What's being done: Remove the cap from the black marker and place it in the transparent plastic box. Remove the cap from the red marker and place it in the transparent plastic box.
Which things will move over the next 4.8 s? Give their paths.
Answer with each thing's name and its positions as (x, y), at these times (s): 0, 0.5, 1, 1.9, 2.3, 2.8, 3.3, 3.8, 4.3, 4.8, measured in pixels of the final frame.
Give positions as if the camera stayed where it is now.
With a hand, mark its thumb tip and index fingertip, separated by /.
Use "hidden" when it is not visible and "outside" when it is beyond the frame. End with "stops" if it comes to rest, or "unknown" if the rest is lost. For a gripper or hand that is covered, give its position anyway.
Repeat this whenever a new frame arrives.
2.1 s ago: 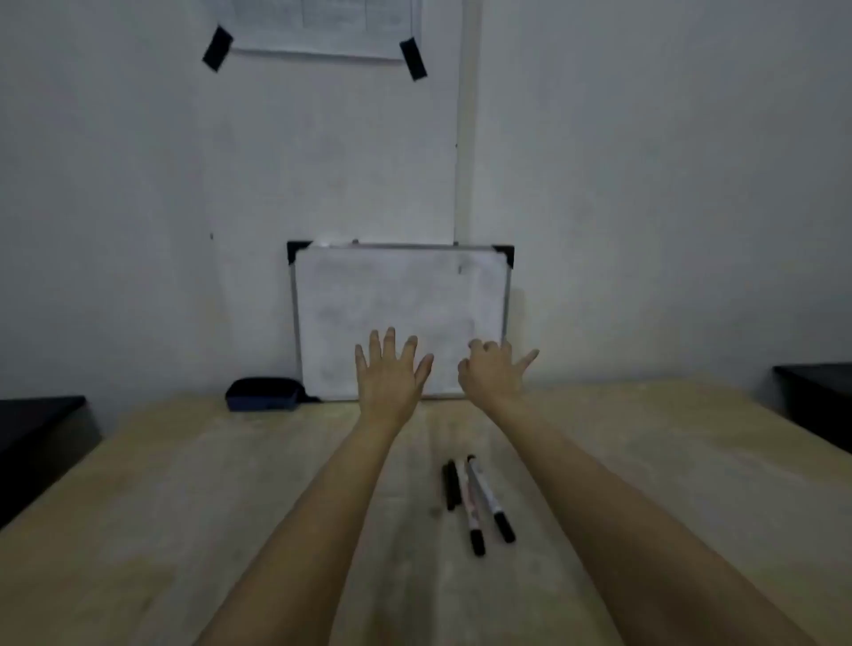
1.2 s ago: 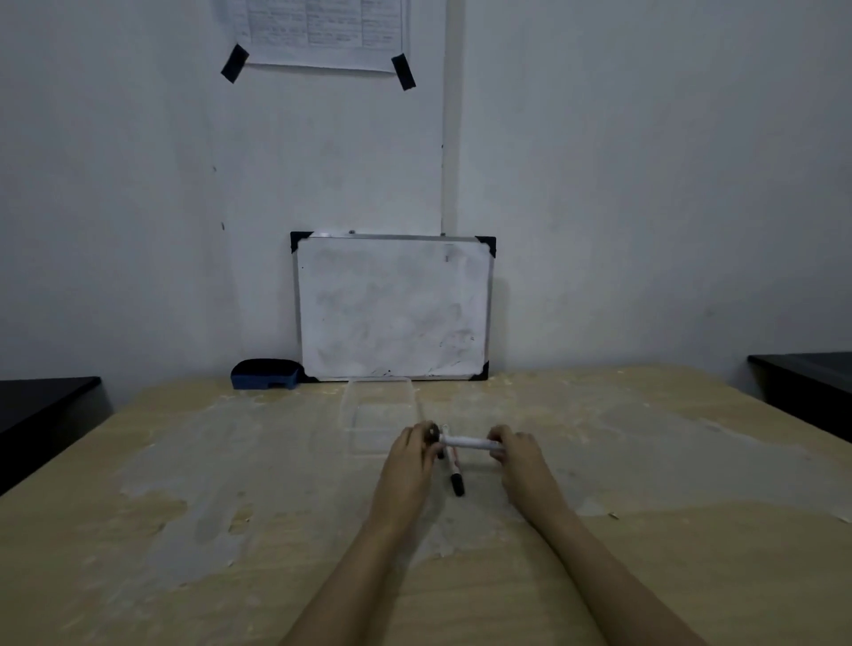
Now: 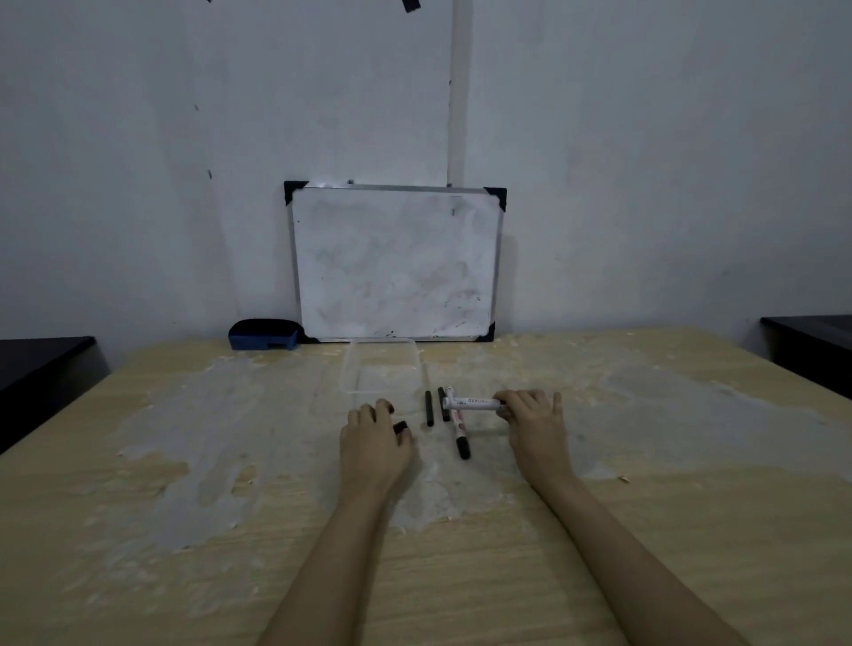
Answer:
white marker with black cap: (478, 404) (439, 364) (482, 385) (490, 400) (496, 405) (494, 403) (494, 390) (478, 412) (467, 413) (466, 418)
small black end cap: (399, 428) (394, 428) (387, 428) (387, 428) hidden hidden hidden (426, 416) (427, 416) (432, 422)
black ink cartridge: hidden (420, 426) (372, 349) (386, 385) stops
left hand: (401, 422)/(388, 408) (398, 401)/(432, 414) (360, 352)/(358, 353) (419, 408)/(420, 415) (403, 408)/(409, 399) (396, 407)/(404, 383) (413, 403)/(390, 388) (425, 418)/(432, 410) (432, 418)/(434, 404) (429, 419)/(440, 416)
right hand: (502, 414)/(495, 403) (465, 350)/(453, 357) (501, 395)/(501, 385) (501, 413)/(502, 404) (519, 415)/(507, 404) (514, 412)/(504, 402) (502, 403)/(500, 396) (503, 413)/(491, 403) (497, 418)/(485, 401) (496, 419)/(485, 402)

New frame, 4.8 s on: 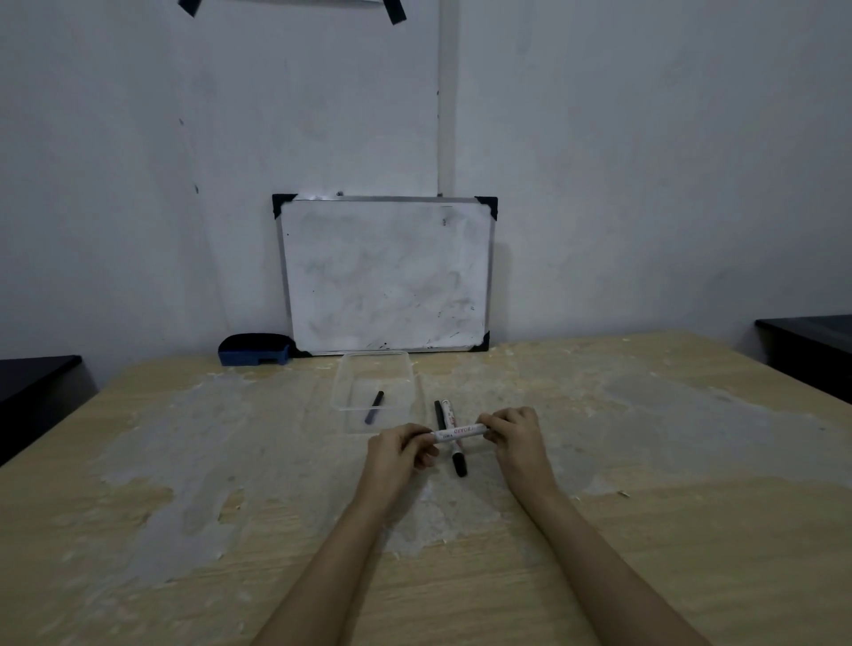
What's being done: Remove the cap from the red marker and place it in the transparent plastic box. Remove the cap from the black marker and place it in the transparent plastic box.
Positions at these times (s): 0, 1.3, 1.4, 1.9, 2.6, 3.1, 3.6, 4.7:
white marker with black cap: (461, 433) (491, 407) (484, 407) (427, 413) (477, 424) stops
marker with red label: (454, 444) (462, 426) (452, 406) (480, 377) (465, 419) (491, 415) (456, 380) (481, 426)
small black end cap: (426, 438) (478, 383) (472, 385) (419, 403) (459, 396) stops
small white end cap: (447, 405) (469, 407) (455, 373) (471, 351) (427, 422) hidden hidden hidden
black ink cartridge: hidden hidden hidden hidden hidden hidden (431, 440) (355, 408)
left hand: (423, 435)/(434, 432) (465, 474)/(441, 461) (455, 495)/(438, 479) (473, 415)/(451, 405) (423, 410)/(426, 422) (398, 422)/(374, 413) (400, 409)/(441, 425) (415, 417)/(407, 416)
right hand: (492, 433)/(480, 416) (496, 418)/(501, 417) (489, 423)/(495, 415) (473, 395)/(468, 396) (478, 417)/(470, 405) (500, 422)/(497, 412) (471, 382)/(457, 390) (487, 429)/(486, 412)

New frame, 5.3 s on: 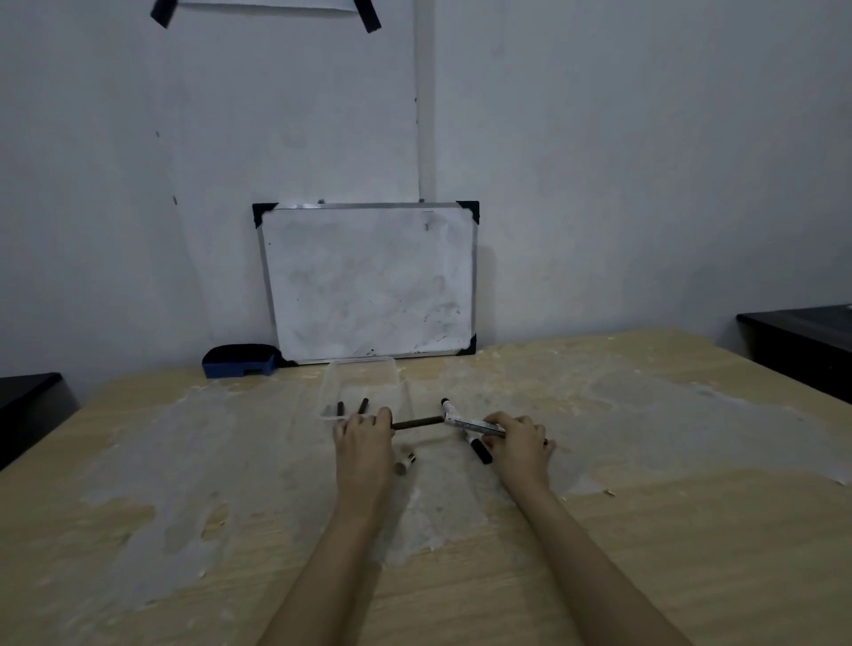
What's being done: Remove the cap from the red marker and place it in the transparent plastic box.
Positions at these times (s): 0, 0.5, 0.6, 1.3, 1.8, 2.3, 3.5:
marker with red label: (479, 428) (467, 427) (465, 420) (457, 432) (458, 430) (458, 426) (433, 428)
small white end cap: (405, 464) (405, 464) (405, 460) (409, 436) (416, 435) (421, 428) (397, 420)
left hand: (389, 432)/(390, 425) (404, 432)/(408, 414) (427, 417)/(405, 393) (416, 435)/(422, 430) (416, 433)/(421, 425) (419, 435)/(421, 416) (393, 416)/(404, 414)
right hand: (489, 434)/(482, 423) (475, 432)/(468, 421) (470, 426)/(466, 418) (478, 433)/(468, 420) (478, 433)/(470, 419) (478, 432)/(470, 417) (444, 432)/(448, 417)

